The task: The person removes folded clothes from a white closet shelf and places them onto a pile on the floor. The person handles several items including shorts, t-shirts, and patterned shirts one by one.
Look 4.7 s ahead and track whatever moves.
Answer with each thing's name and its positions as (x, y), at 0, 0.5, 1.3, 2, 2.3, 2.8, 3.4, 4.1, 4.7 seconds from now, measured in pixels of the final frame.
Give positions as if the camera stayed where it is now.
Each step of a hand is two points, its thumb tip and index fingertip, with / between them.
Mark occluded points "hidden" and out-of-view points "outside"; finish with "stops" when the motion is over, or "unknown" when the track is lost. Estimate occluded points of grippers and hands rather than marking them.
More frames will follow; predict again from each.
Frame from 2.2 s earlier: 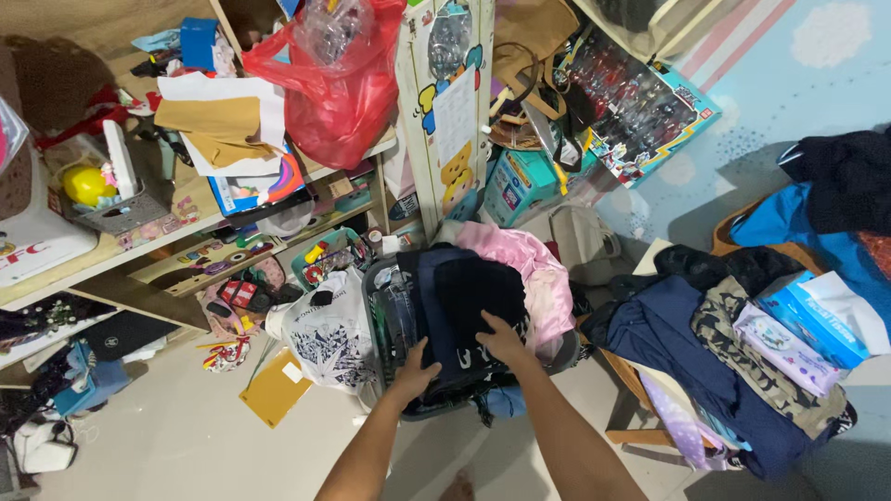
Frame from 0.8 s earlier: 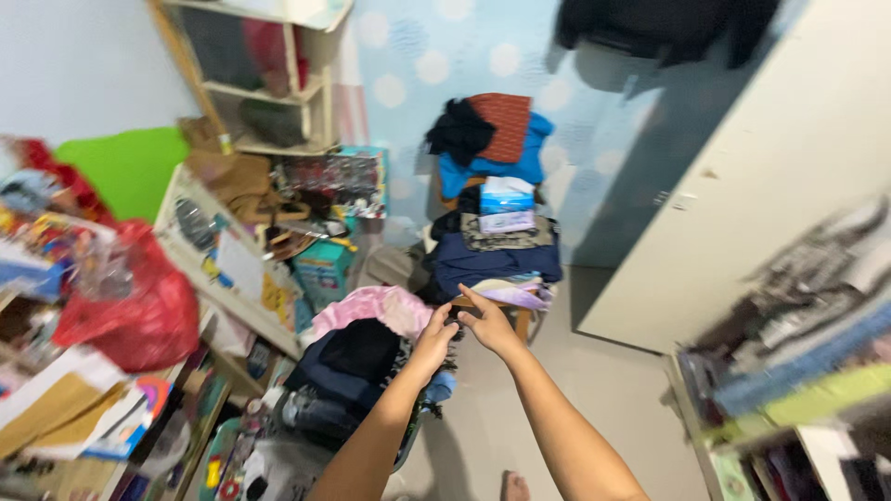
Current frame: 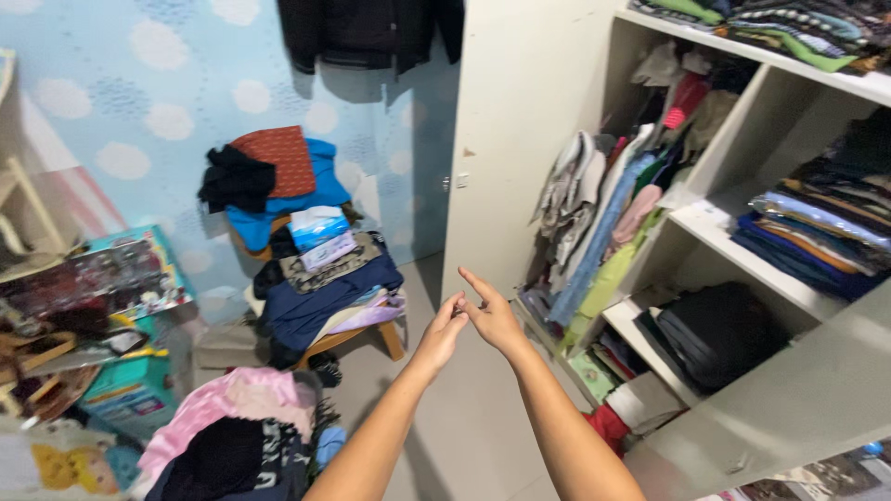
left hand: (463, 316)/(462, 294) (556, 269)/(556, 250) (643, 199)/(650, 185) (684, 121)/(695, 108) (708, 100)/(720, 83) (745, 68)/(756, 50) (788, 42)/(795, 4) (795, 44)/outside (783, 53)/(796, 7)
right hand: (459, 300)/(462, 268) (560, 256)/(565, 226) (668, 183)/(680, 160) (712, 117)/(728, 94) (732, 95)/(749, 71) (791, 48)/(799, 17) (806, 9)/outside outside outside

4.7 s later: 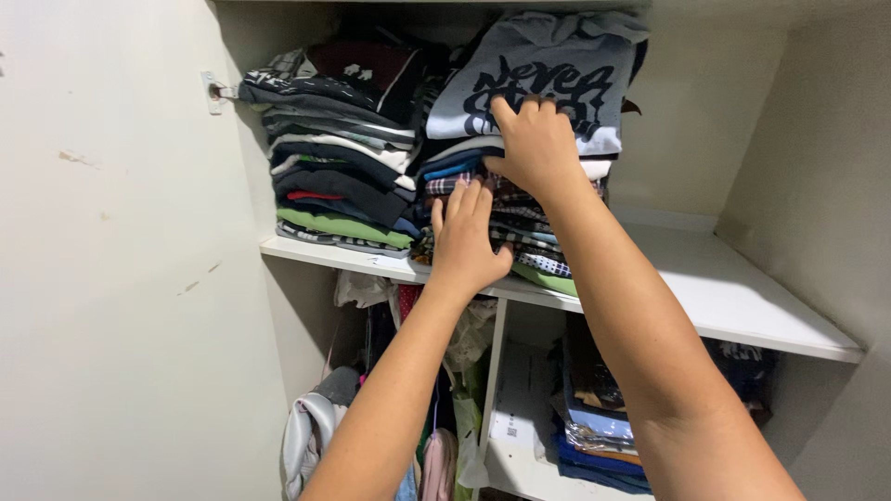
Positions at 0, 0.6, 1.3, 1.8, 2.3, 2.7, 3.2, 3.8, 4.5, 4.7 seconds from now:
stack of folded t-shirts with grey lettered shirt on top: (536, 90) (537, 91) (600, 205) (688, 300) (631, 335) (638, 427) outside outside hidden hidden
left hand: (503, 249)/(484, 188) (495, 257)/(481, 194) (428, 223)/(478, 217) (530, 215)/(440, 192) (502, 284)/(444, 241) (535, 364)/(455, 257) (447, 308)/(437, 307) (378, 447)/(324, 426) unknown
right hand: (490, 165)/(501, 104) (519, 143)/(510, 109) (564, 240)/(555, 189) (591, 334)/(569, 284) (633, 279)/(669, 246) (616, 290)/(642, 260) (620, 294)/(614, 264) (549, 413)/(492, 403) outside outside

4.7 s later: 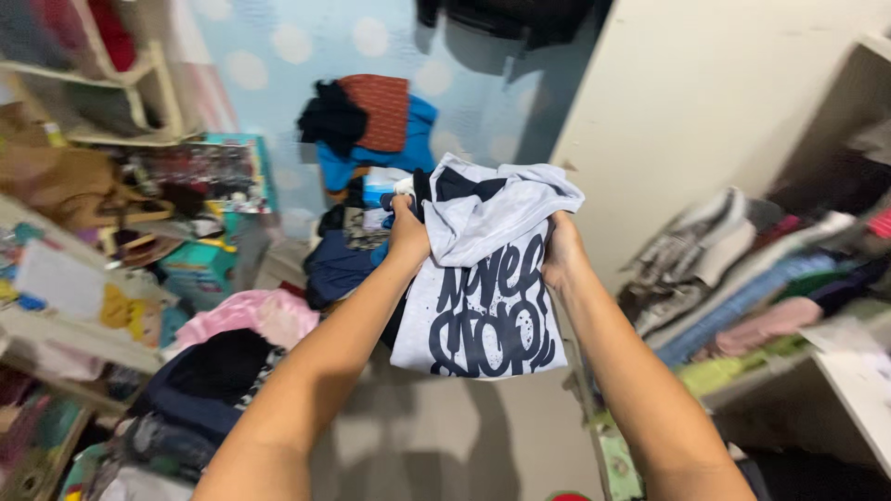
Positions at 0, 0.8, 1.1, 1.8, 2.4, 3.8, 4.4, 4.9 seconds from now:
stack of folded t-shirts with grey lettered shirt on top: (484, 271) (271, 289) (261, 280) (227, 269) (217, 356) (178, 388) (188, 362) (188, 362)
left hand: (453, 217)/(408, 197) (254, 256)/(211, 246) (242, 257)/(204, 247) (207, 276)/(172, 283) (184, 372)/(149, 390) (158, 343)/(158, 348) (289, 269)/(291, 266) (457, 248)/(457, 245)
right hand: (552, 201)/(520, 206) (329, 228)/(314, 235) (314, 222)/(300, 233) (249, 224)/(249, 230) (230, 322)/(232, 307) (200, 326)/(196, 310) (305, 269)/(306, 245) (466, 257)/(471, 229)

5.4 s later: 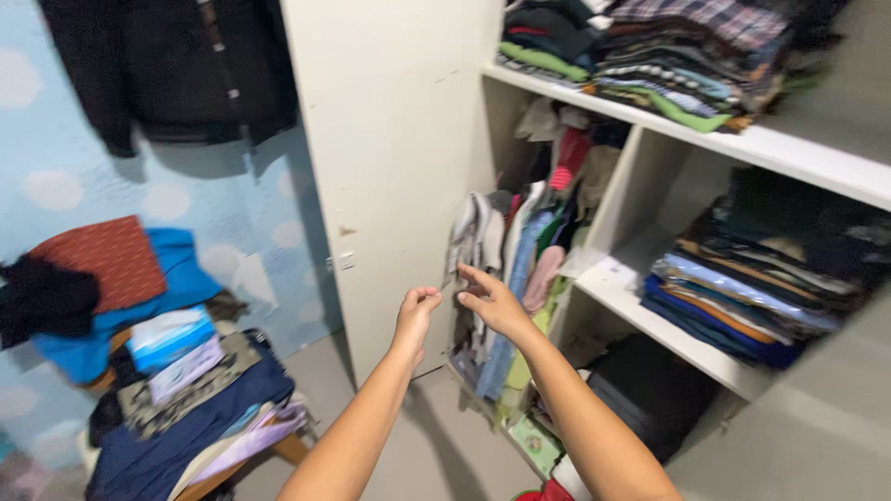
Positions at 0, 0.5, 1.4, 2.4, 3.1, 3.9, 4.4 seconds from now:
stack of folded shirts with navy plaid shirt on top: (703, 25) (703, 25) (703, 25) (703, 0) (697, 6) (704, 18) (696, 38)
left hand: (437, 296)/(436, 291) (528, 225)/(524, 216) (625, 122)/(623, 80) (637, 111)/(635, 69) (631, 125)/(635, 73) (599, 51)/(625, 55) (641, 59)/(606, 36)
right hand: (461, 299)/(461, 265) (556, 225)/(562, 195) (651, 82)/(662, 43) (651, 55)/(682, 3) (648, 59)/(654, 18) (659, 72)/(665, 36) (636, 111)/(660, 66)

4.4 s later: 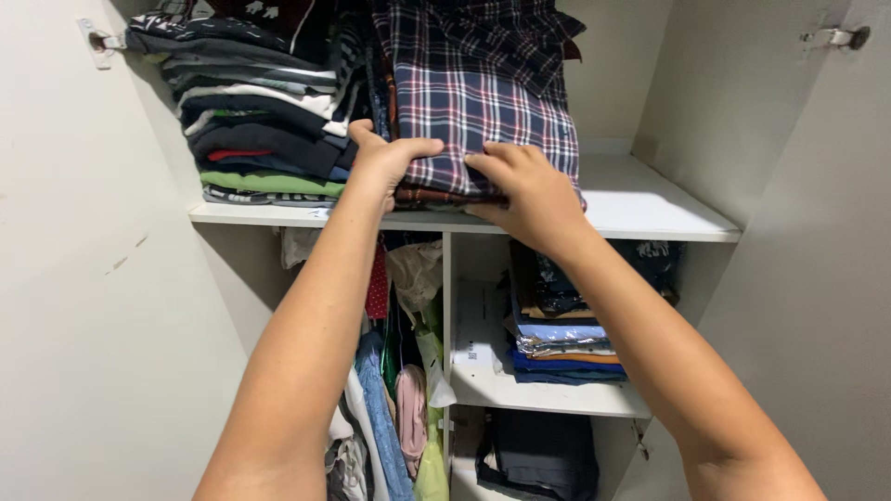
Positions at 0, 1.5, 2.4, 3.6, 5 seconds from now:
stack of folded shirts with navy plaid shirt on top: (480, 104) (510, 190) (426, 356) hidden hidden
left hand: (439, 145)/(367, 123) (459, 207)/(447, 146) (383, 435)/(377, 352) unknown
right hand: (474, 214)/(478, 153) (547, 216)/(588, 134) (468, 372)/(456, 291) unknown

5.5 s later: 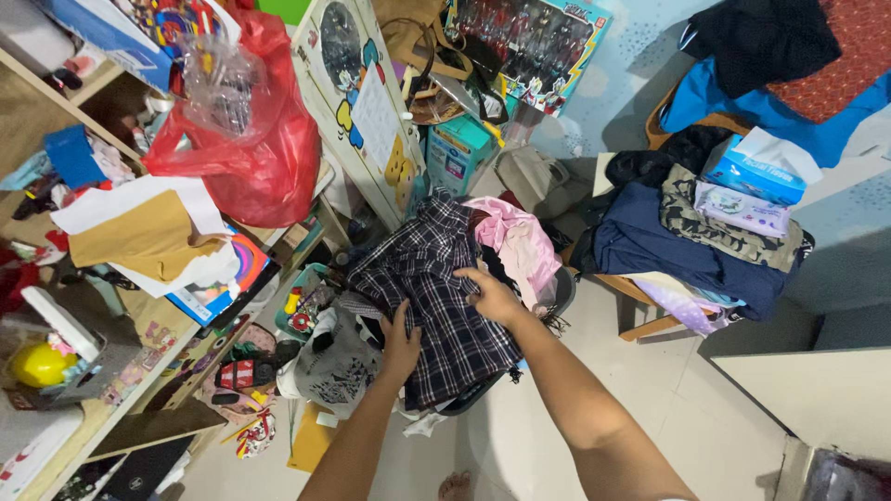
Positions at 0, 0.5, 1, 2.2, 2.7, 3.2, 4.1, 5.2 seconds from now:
stack of folded shirts with navy plaid shirt on top: (434, 303) (434, 315) (444, 308) (462, 284) (448, 302) (448, 302) hidden hidden
left hand: (418, 326)/(406, 300) (427, 357)/(406, 324) (446, 365)/(421, 311) (469, 343)/(443, 294) (527, 344)/(501, 287) (698, 417)/(713, 340) outside unknown
right hand: (470, 302)/(457, 273) (485, 328)/(471, 299) (476, 348)/(512, 316) (485, 341)/(486, 296) (518, 345)/(531, 288) (704, 406)/(738, 338) outside unknown

